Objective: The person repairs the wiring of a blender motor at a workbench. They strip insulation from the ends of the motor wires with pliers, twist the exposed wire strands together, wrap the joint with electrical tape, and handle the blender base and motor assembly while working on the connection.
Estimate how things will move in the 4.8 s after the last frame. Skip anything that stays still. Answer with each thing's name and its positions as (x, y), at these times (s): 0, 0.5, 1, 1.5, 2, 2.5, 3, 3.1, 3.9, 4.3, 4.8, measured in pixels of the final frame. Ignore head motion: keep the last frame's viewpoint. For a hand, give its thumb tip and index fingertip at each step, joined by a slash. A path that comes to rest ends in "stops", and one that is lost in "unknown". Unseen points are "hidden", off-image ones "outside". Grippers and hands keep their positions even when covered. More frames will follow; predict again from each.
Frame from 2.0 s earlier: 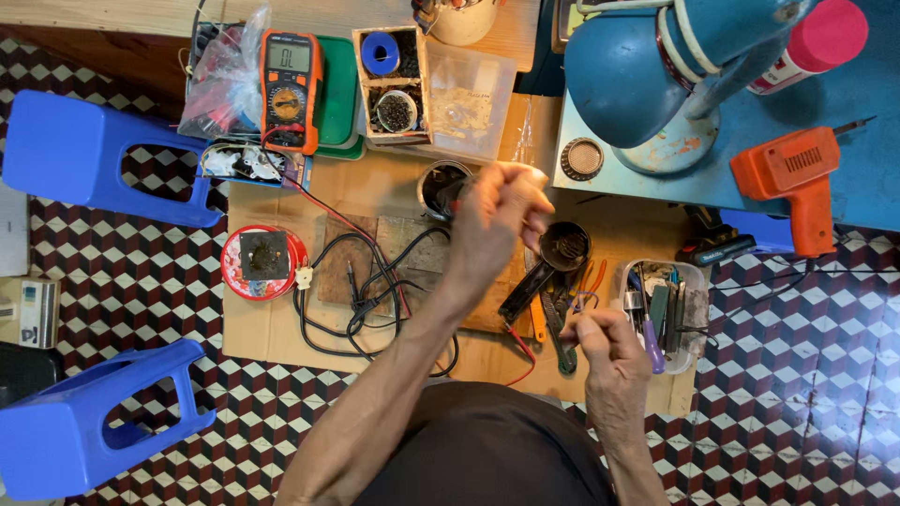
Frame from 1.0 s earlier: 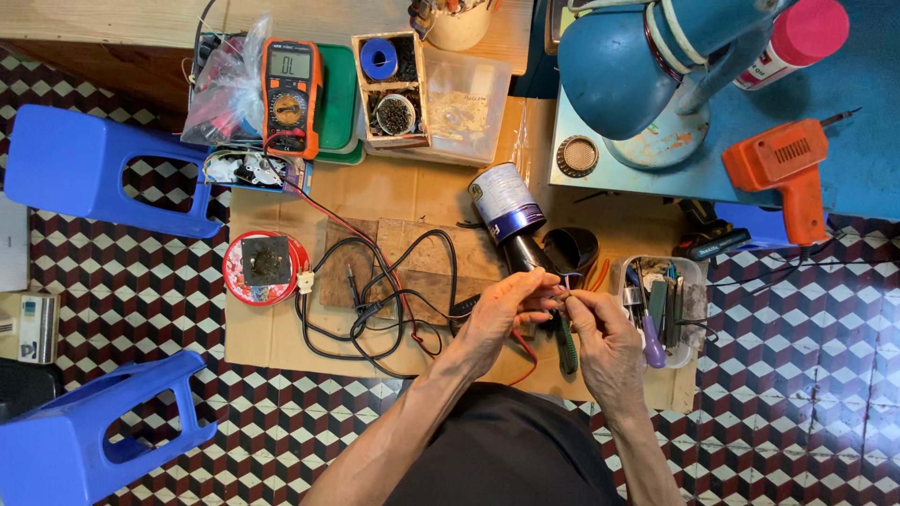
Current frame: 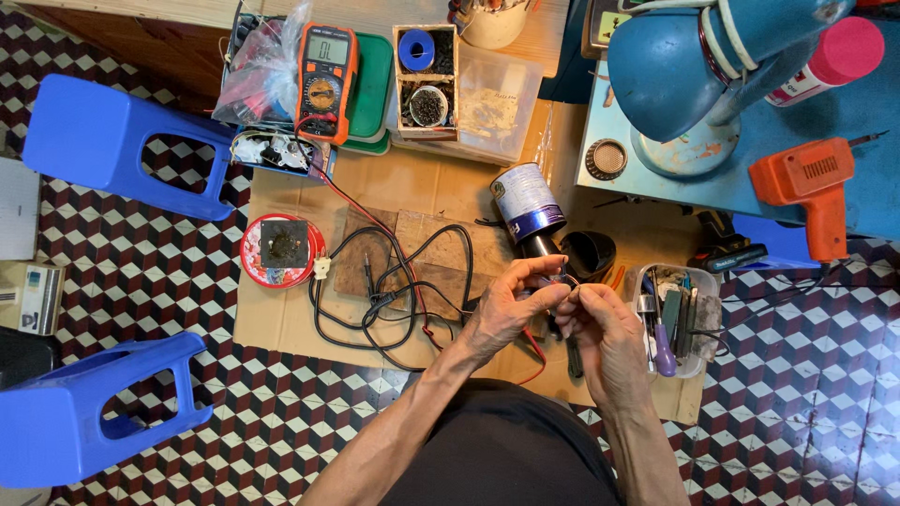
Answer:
thin blue and white wire: (562, 281) (558, 278) (552, 274) (557, 271) (557, 262) (567, 222) (572, 202) (574, 197) (565, 215) stops
left hand: (558, 292)/(560, 261) (553, 281)/(563, 267) (544, 279)/(550, 271) (545, 283)/(553, 271) (546, 264)/(556, 253) (559, 212)/(567, 212) (568, 181)/(577, 184) (568, 179)/(578, 184) (570, 193)/(572, 196) (570, 199)/(572, 199) (567, 198)/(566, 206)
right hand: (590, 294)/(575, 299) (588, 286)/(570, 289) (549, 285)/(567, 269) (564, 270)/(567, 266) (567, 261)/(568, 259) (589, 211)/(584, 210) (597, 185)/(599, 186) (599, 181)/(604, 177) (596, 193)/(598, 193) (603, 195)/(591, 216) (585, 207)/(604, 182)

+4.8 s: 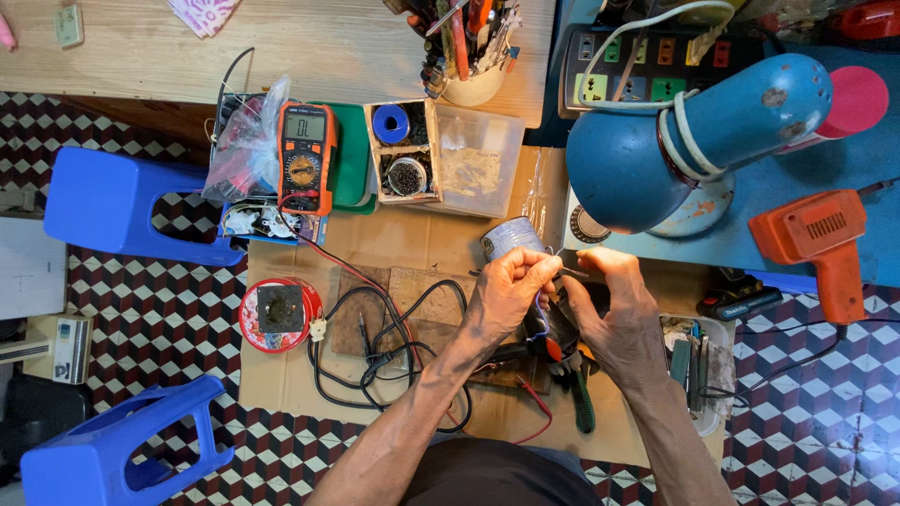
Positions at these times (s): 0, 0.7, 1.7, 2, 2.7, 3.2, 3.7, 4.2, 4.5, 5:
thin blue and white wire: (546, 285) (554, 301) (561, 312) (560, 318) (559, 329) (558, 326) (539, 329) (555, 326) (552, 325) (541, 320)
left hand: (553, 263)/(555, 267) (556, 286)/(564, 282) (560, 312)/(559, 298) (554, 304)/(561, 304) (553, 317)/(559, 314) (552, 323)/(562, 315) (541, 307)/(553, 311) (548, 324)/(553, 313) (545, 324)/(551, 314) (544, 299)/(549, 297)
right hand: (569, 281)/(586, 256) (590, 282)/(578, 300) (594, 310)/(577, 308) (571, 325)/(583, 305) (573, 341)/(584, 321) (581, 328)/(575, 327) (615, 315)/(587, 310) (578, 325)/(566, 323) (567, 329)/(555, 330) (549, 331)/(551, 355)

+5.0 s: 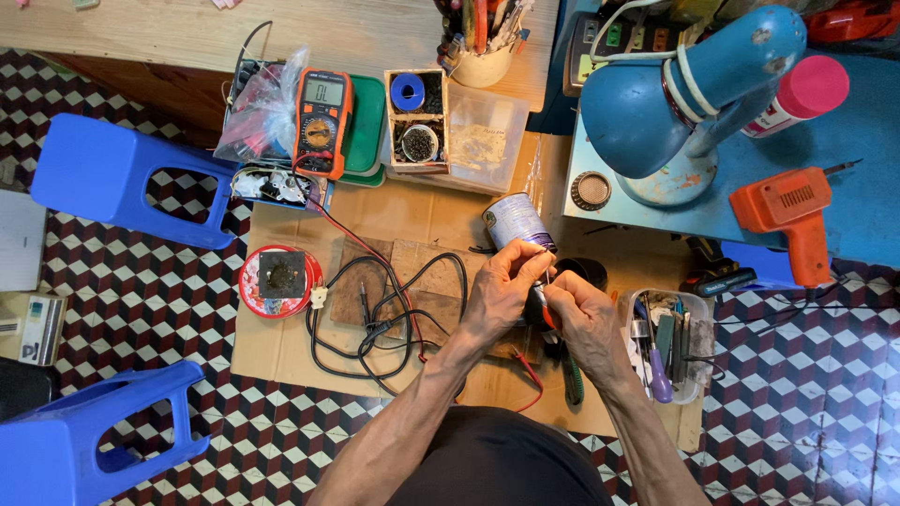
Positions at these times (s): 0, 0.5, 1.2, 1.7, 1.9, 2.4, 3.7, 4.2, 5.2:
thin blue and white wire: (543, 278) (510, 273) (524, 240) (527, 241) (528, 237) (535, 243) (532, 239) (537, 242) (539, 244)
left hand: (547, 258)/(550, 259) (502, 218)/(505, 219) (503, 213)/(506, 214) (514, 218)/(512, 224) (510, 218)/(514, 221) (530, 233)/(536, 226) (524, 231)/(540, 233) (524, 233)/(536, 239) (523, 237)/(528, 246)
right hand: (551, 288)/(552, 311) (506, 344)/(513, 367) (542, 260)/(526, 268) (525, 260)/(520, 255) (527, 261)/(522, 256) (546, 259)/(539, 250) (537, 252)/(543, 242) (552, 249)/(548, 245) (565, 253)/(572, 241)

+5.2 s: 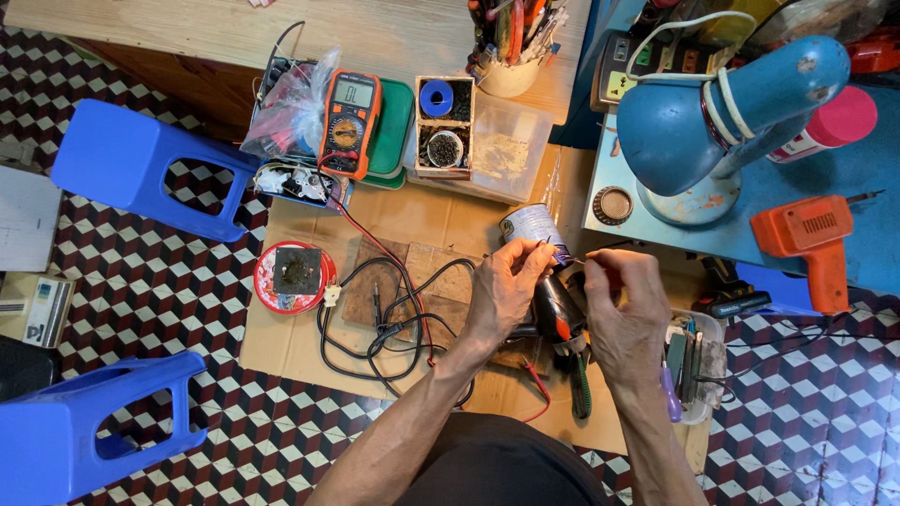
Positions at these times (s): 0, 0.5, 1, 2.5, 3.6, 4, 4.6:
thin blue and white wire: (562, 257) (555, 254) (557, 258) (562, 268) (565, 270) (568, 271) (572, 277)
left hand: (546, 250)/(550, 259) (548, 252)/(549, 254) (551, 257)/(551, 251) (549, 256)/(550, 262) (550, 258)/(554, 260) (556, 261)/(558, 265) (558, 267)/(560, 272)
right hand: (589, 267)/(597, 256) (562, 271)/(567, 254) (561, 271)/(565, 257) (578, 272)/(573, 271) (579, 275)/(569, 263) (581, 273)/(570, 270) (594, 269)/(582, 269)

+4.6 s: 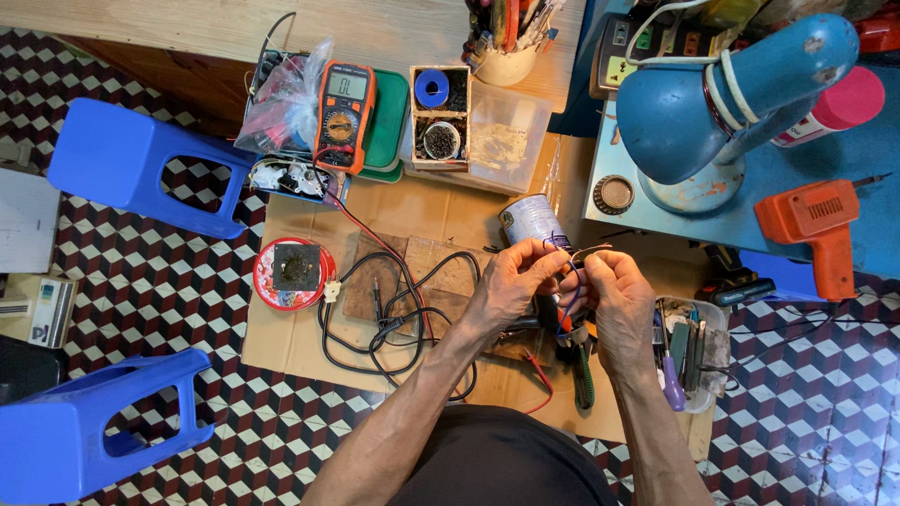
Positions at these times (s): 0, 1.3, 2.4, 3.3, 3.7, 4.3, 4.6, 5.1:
thin blue and white wire: (574, 267) (576, 266) (567, 275) (552, 277) (545, 270) (530, 282) (518, 284) (511, 289)
left hand: (559, 257)/(561, 262) (564, 264)/(562, 264) (563, 272)/(556, 266) (555, 258)/(553, 263) (543, 239)/(541, 246) (519, 223)/(515, 226) (506, 220)/(501, 223) (496, 224)/(492, 228)
right hand: (596, 259)/(583, 259) (598, 291)/(611, 267) (578, 276)/(568, 282) (561, 287)/(557, 287) (556, 309)/(549, 307) (541, 329)/(535, 334) (531, 336)/(523, 339) (524, 345)/(513, 351)

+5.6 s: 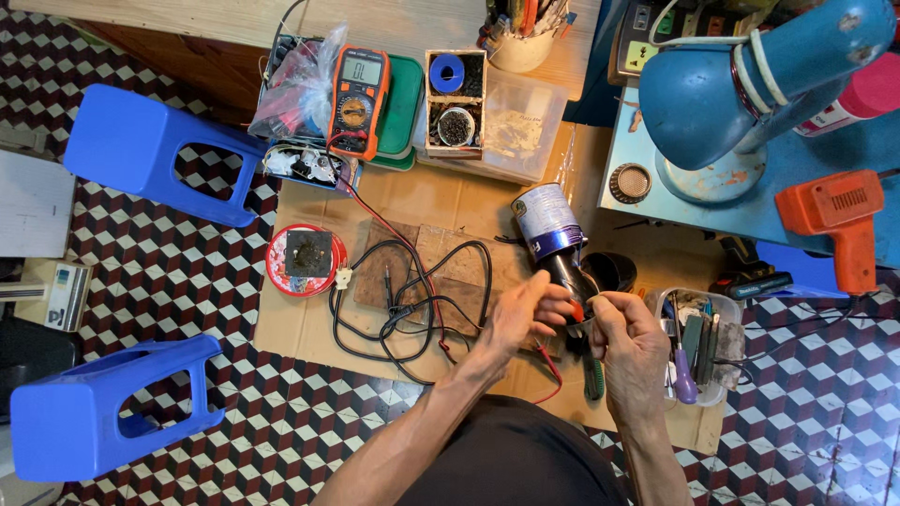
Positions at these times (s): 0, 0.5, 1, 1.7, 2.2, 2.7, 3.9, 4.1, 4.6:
thin blue and white wire: (591, 285) (588, 275) (584, 266) (595, 251) (594, 252) (595, 255) (592, 268) (614, 284) (608, 276)
left hand: (541, 273)/(564, 294) (581, 265)/(593, 256) (587, 267)/(591, 252) (570, 257)/(587, 258) (570, 247)/(594, 257) (580, 256)/(582, 261) (588, 290)/(585, 289) (606, 306)/(604, 298) (587, 279)/(588, 283)
right hand: (601, 304)/(589, 303) (590, 303)/(576, 307) (595, 299)/(590, 289) (631, 253)/(625, 243) (620, 256)/(614, 248) (615, 271)/(616, 262) (601, 274)/(611, 281) (621, 251)/(618, 268) (634, 283)/(633, 270)

